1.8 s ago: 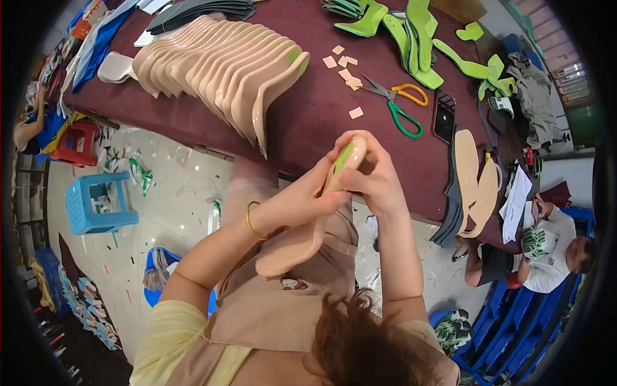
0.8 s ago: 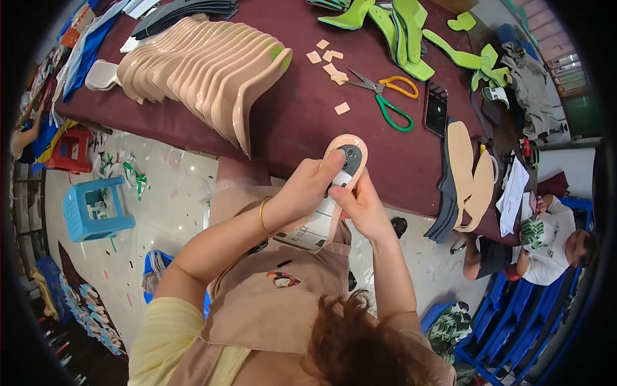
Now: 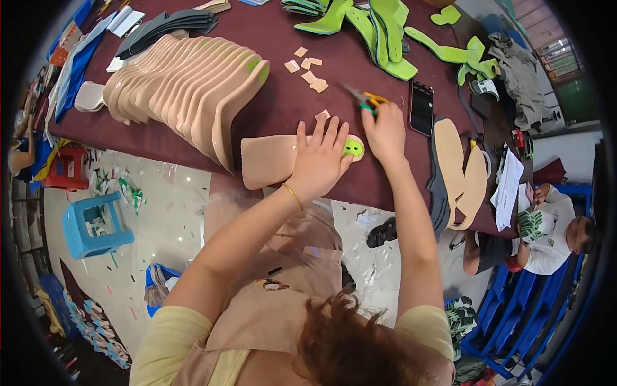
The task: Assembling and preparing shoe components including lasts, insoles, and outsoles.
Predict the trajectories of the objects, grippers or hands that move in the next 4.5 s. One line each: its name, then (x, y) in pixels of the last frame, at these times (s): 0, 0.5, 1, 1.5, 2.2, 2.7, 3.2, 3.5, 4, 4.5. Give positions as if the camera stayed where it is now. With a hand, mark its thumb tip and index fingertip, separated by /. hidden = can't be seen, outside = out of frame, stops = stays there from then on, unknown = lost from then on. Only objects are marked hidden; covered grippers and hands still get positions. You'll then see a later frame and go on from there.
beige covered insole: (292, 157) (294, 156) (288, 154) (288, 154) (258, 142) (225, 108) (237, 110) stops
green and yellow handled scissors: (366, 101) (399, 112) (376, 106) (315, 104) (336, 100) (363, 80) (352, 87) stops
nested stack of beige insoles: (181, 85) (181, 85) (181, 85) (181, 85) (181, 85) (181, 85) (176, 82) (167, 84) (166, 86) (182, 82)
left hand: (349, 156)/(345, 125) (350, 155)/(345, 125) (283, 135)/(269, 99) (260, 140)/(260, 116) (231, 138)/(232, 135) (226, 134)/(205, 114) (240, 140)/(215, 115) (240, 139)/(215, 115) (245, 143)/(223, 118) (265, 154)/(239, 125)
right hand: (366, 111)/(379, 111) (411, 125)/(389, 132) (386, 119)/(366, 128) (330, 116)/(309, 129) (356, 116)/(325, 121) (356, 88)/(375, 83) (246, 84)/(248, 76) (238, 80)/(236, 70) (213, 70)/(215, 54) (215, 64)/(218, 52)

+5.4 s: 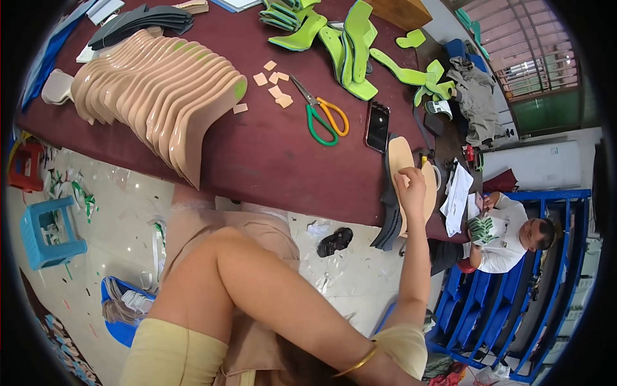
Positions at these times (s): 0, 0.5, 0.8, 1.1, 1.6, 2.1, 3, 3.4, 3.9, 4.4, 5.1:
beige insole cover sheet: (401, 164) (401, 180) (404, 188) (404, 174) (493, 296) (311, 162) (294, 162) (294, 162) (294, 162) (293, 165) (279, 202)
green insole board with white and grey underside: (360, 37) (360, 37) (360, 37) (360, 37) (360, 37) (360, 37) (419, 61) (341, 166) (358, 197) (366, 199) (315, 194)
left hand: (425, 385)/(436, 375) (368, 240)/(366, 238) (389, 181)/(393, 174) (393, 184)/(396, 174) (396, 191)/(395, 170) (303, 133)/(297, 119) (369, 83)/(347, 72) (356, 124)/(359, 138) (321, 218)/(330, 224) (276, 136)/(258, 127) (278, 154)/(311, 153)
right hand: (396, 176)/(401, 174) (387, 166)/(395, 167) (391, 164)/(394, 165) (401, 168)/(402, 165) (508, 307)/(507, 306) (305, 176)/(308, 159) (438, 65)/(414, 53) (344, 185)/(332, 169) (374, 187)/(366, 178) (390, 197)/(372, 185) (317, 215)/(317, 196)

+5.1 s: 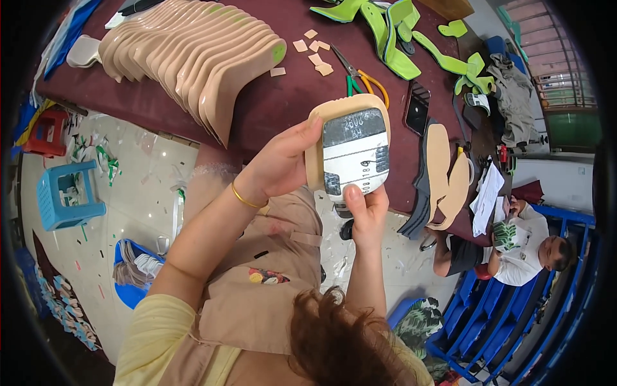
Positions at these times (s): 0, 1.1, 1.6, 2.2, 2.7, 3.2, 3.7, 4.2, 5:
beige insole cover sheet: (315, 159) (300, 158) (284, 162) (319, 143) (329, 147) (373, 179) (295, 123) (282, 115) (282, 141)
green insole board with white and grey underside: (354, 159) (338, 163) (322, 169) (349, 150) (357, 156) (341, 142) (326, 121) (303, 105) (316, 139)
left hand: (317, 114)/(351, 119) (326, 114)/(347, 114) (324, 114)/(341, 118) (334, 129)/(341, 127) (321, 138)/(332, 163) (264, 76)/(308, 118) (337, 126)/(348, 119) (317, 110)/(331, 112) (324, 156)/(336, 150)
right hand: (350, 187)/(351, 167) (372, 170)/(380, 152) (339, 179)/(331, 165) (372, 143)/(366, 124) (373, 173)/(367, 139) (300, 159)/(322, 147) (327, 155)/(330, 138) (336, 174)/(330, 148) (351, 148)/(344, 167)

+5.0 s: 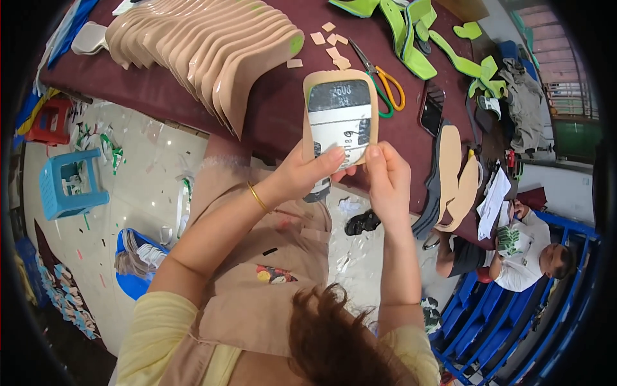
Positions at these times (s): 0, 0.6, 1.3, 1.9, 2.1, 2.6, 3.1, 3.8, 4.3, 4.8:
green and yellow handled scissors: (372, 70) (372, 70) (372, 70) (372, 70) (372, 70) (372, 70) (372, 70) (372, 70) (373, 143) (367, 141)
beige insole cover sheet: (308, 137) (352, 150) (324, 105) (339, 95) (335, 96) (390, 155) (354, 152) (298, 192) (296, 192) (311, 196)
green insole board with white and grey underside: (339, 135) (330, 162) (340, 112) (352, 114) (354, 116) (382, 157) (357, 172) (303, 178) (296, 178) (311, 182)
left hand: (344, 152)/(355, 147) (304, 108)/(372, 126) (359, 101)/(358, 102) (371, 145)/(384, 140) (372, 144)/(384, 140) (368, 164)/(367, 142) (355, 185)/(345, 167) (329, 143)/(328, 149) (301, 105)/(310, 118) (314, 111)/(331, 122)
right hand: (371, 146)/(363, 165) (395, 141)/(367, 157) (360, 170)/(385, 144) (406, 164)/(403, 172) (405, 168)/(401, 181) (406, 168)/(408, 172) (388, 187)/(388, 187) (345, 137)/(346, 135) (351, 157)/(374, 119) (353, 153)/(367, 127)

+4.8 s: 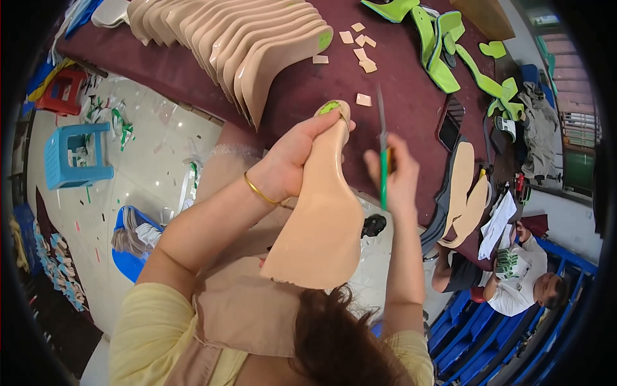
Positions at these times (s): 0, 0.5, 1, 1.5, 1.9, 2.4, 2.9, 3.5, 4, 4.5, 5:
green and yellow handled scissors: (384, 148) (406, 100) (406, 100) (406, 100) (406, 100) (406, 100) (406, 100) (406, 100) (411, 103) (442, 141) (441, 130)
beige insole cover sheet: (323, 198) (321, 188) (321, 196) (327, 196) (321, 196) (318, 190) (325, 203) (341, 205) (319, 140) (318, 143) (317, 146)
green insole board with white and grey underside: (324, 183) (324, 174) (326, 181) (332, 182) (329, 182) (323, 175) (344, 198) (332, 193) (329, 140) (327, 144) (326, 147)
left hand: (336, 111)/(352, 124) (335, 102)/(352, 113) (352, 133)/(367, 129) (354, 123)/(367, 126) (364, 139)/(365, 139) (350, 143)/(350, 132) (343, 160)/(366, 194) (346, 131)/(356, 172) (404, 176)/(397, 131) unknown
right hand: (368, 158)/(386, 134) (345, 182)/(345, 183) (378, 138)/(347, 137) (377, 143)/(369, 154) (366, 150)/(353, 146) (351, 157)/(356, 154) (364, 149)/(362, 138) (352, 170)/(353, 150) (402, 121)/(424, 112) (448, 163)/(423, 156) (449, 148)/(424, 146)

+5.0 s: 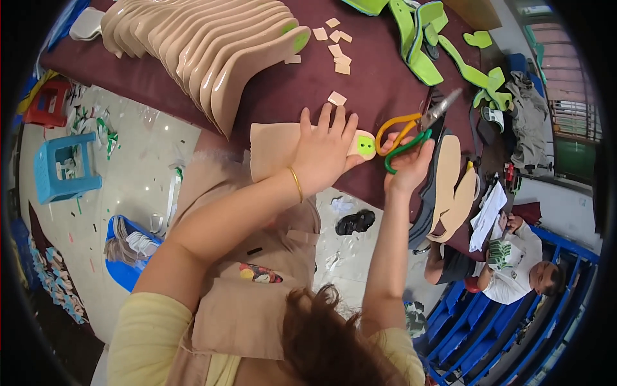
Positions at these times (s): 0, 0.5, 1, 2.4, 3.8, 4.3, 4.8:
green and yellow handled scissors: (423, 124) (387, 81) stops
nested stack of beige insoles: (193, 37) (193, 37) (193, 37) (200, 33) (199, 29) (204, 25) (211, 20)
beige insole cover sheet: (294, 147) (305, 143) (305, 134) (266, 84) (270, 80) (262, 77) (262, 77)
green insole board with white and grey underside: (304, 147) (310, 142) (308, 133) (266, 84) (270, 80) (262, 77) (262, 77)
left hand: (360, 157)/(354, 115) (289, 141)/(282, 110) (281, 135)/(282, 108) (179, 70)/(164, 55) (172, 69)/(160, 55) (169, 69)/(160, 53) outside
right hand: (433, 143)/(407, 142) (372, 97)/(391, 86) (310, 124)/(321, 112) (255, 38)/(260, 11) (234, 18)/(245, 5) (361, 166)/(370, 160) (359, 163)/(368, 157)

